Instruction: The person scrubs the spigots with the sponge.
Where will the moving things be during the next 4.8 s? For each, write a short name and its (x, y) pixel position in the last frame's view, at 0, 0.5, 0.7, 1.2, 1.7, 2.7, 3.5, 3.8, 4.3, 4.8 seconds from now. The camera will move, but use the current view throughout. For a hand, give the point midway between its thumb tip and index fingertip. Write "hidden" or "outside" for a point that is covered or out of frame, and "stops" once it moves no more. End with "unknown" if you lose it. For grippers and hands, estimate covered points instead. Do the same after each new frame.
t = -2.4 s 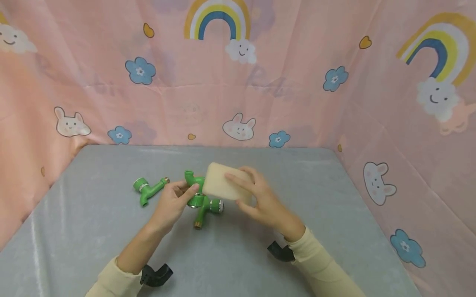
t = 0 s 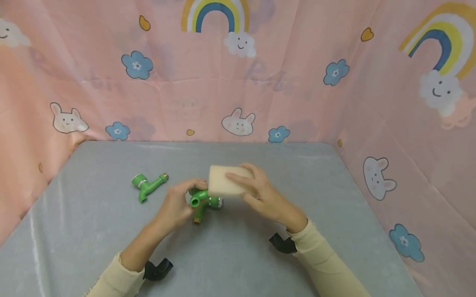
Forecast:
cream rectangular sponge: (228, 181) (248, 171) (229, 185) (245, 176) (233, 172) (242, 157) (230, 172) (226, 168) (241, 156) (235, 175)
green spigot with brass thread: (200, 196) (207, 196) (203, 201) (202, 190) (192, 180) (199, 181) (191, 174) (195, 180) (197, 181) (205, 193)
left hand: (213, 195) (212, 194) (214, 196) (207, 191) (205, 183) (208, 181) (202, 174) (204, 178) (207, 183) (211, 191)
right hand: (246, 181) (259, 175) (247, 182) (257, 174) (247, 176) (255, 165) (243, 172) (238, 176) (252, 164) (250, 172)

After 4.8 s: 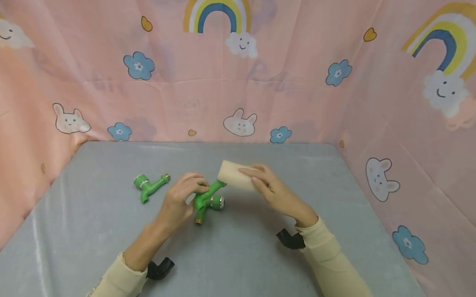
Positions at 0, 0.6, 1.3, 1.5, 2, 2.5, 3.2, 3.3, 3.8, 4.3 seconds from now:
cream rectangular sponge: (237, 176) (233, 178) (238, 180) (240, 180) (234, 163) (243, 161) (239, 169) (243, 166) (243, 169) (244, 171)
green spigot with brass thread: (207, 194) (213, 197) (212, 196) (207, 193) (198, 180) (200, 181) (197, 181) (193, 177) (185, 174) (185, 184)
left hand: (213, 192) (218, 195) (217, 191) (216, 189) (211, 179) (209, 179) (205, 178) (201, 176) (194, 174) (195, 185)

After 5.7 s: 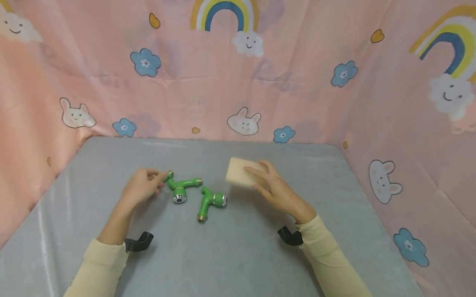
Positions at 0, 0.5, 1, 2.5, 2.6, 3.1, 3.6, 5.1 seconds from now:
cream rectangular sponge: (244, 173) (242, 174) (240, 175) (230, 180) (228, 181) (222, 186) (240, 173) (228, 176)
green spigot with brass thread: (164, 178) (164, 178) (153, 184) (192, 180) (195, 183) (201, 184) (205, 184) (213, 191)
left hand: (173, 174) (157, 170) (156, 185) (192, 169) (197, 171) (206, 175) (207, 176) (218, 181)

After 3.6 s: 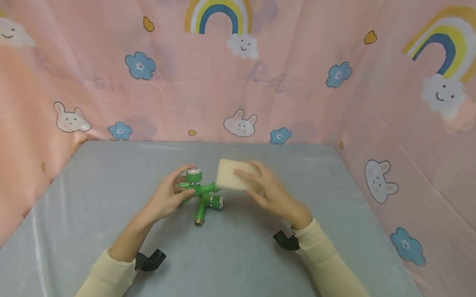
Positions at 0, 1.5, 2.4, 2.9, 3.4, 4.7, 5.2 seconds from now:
cream rectangular sponge: (236, 175) (223, 179) (233, 172) (222, 184) (233, 174) (240, 172) (234, 181)
green spigot with brass thread: (196, 188) (205, 195) (201, 188) (193, 190) (200, 190) (199, 186) (197, 187)
left hand: (203, 178) (214, 184) (210, 184) stops
right hand: (246, 180) (238, 182) (244, 178) (235, 189) (245, 181) (248, 180) (245, 187)

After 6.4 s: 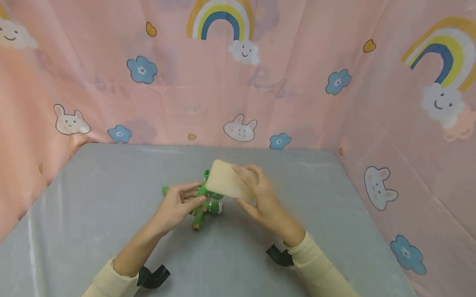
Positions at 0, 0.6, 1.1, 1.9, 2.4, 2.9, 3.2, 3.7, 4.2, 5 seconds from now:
cream rectangular sponge: (228, 181) (241, 174) (228, 180) (231, 181) (235, 177) (241, 185) (234, 176) (239, 175) (222, 181) (224, 183)
green spigot with brass thread: (205, 187) (208, 184) (209, 198) (203, 190) (204, 186) (204, 187) (206, 187) (207, 185) (197, 190) (199, 187)
right hand: (243, 181) (250, 178) (241, 186) (243, 186) (246, 182) (251, 187) (246, 182) (249, 181) (235, 187) (238, 187)

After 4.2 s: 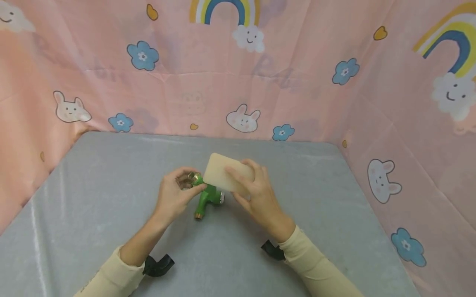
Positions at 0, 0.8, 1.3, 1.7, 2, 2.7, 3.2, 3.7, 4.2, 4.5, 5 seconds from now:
cream rectangular sponge: (225, 173) (227, 175) (239, 165) (230, 172) (243, 166) (223, 173) (221, 176) (224, 176) (229, 169) (227, 173) (223, 173)
green spigot with brass thread: (200, 181) (201, 178) (200, 176) (197, 177) (192, 175) (194, 174) (200, 187) (204, 188) (204, 182) (208, 191) (205, 186)
left hand: (211, 180) (210, 175) (202, 167) (201, 165) (195, 161) (205, 167) (210, 178) (213, 179) (214, 179) (220, 184) (217, 183)
right hand: (238, 179) (241, 179) (251, 171) (242, 177) (253, 171) (235, 180) (236, 180) (235, 182) (243, 175) stops

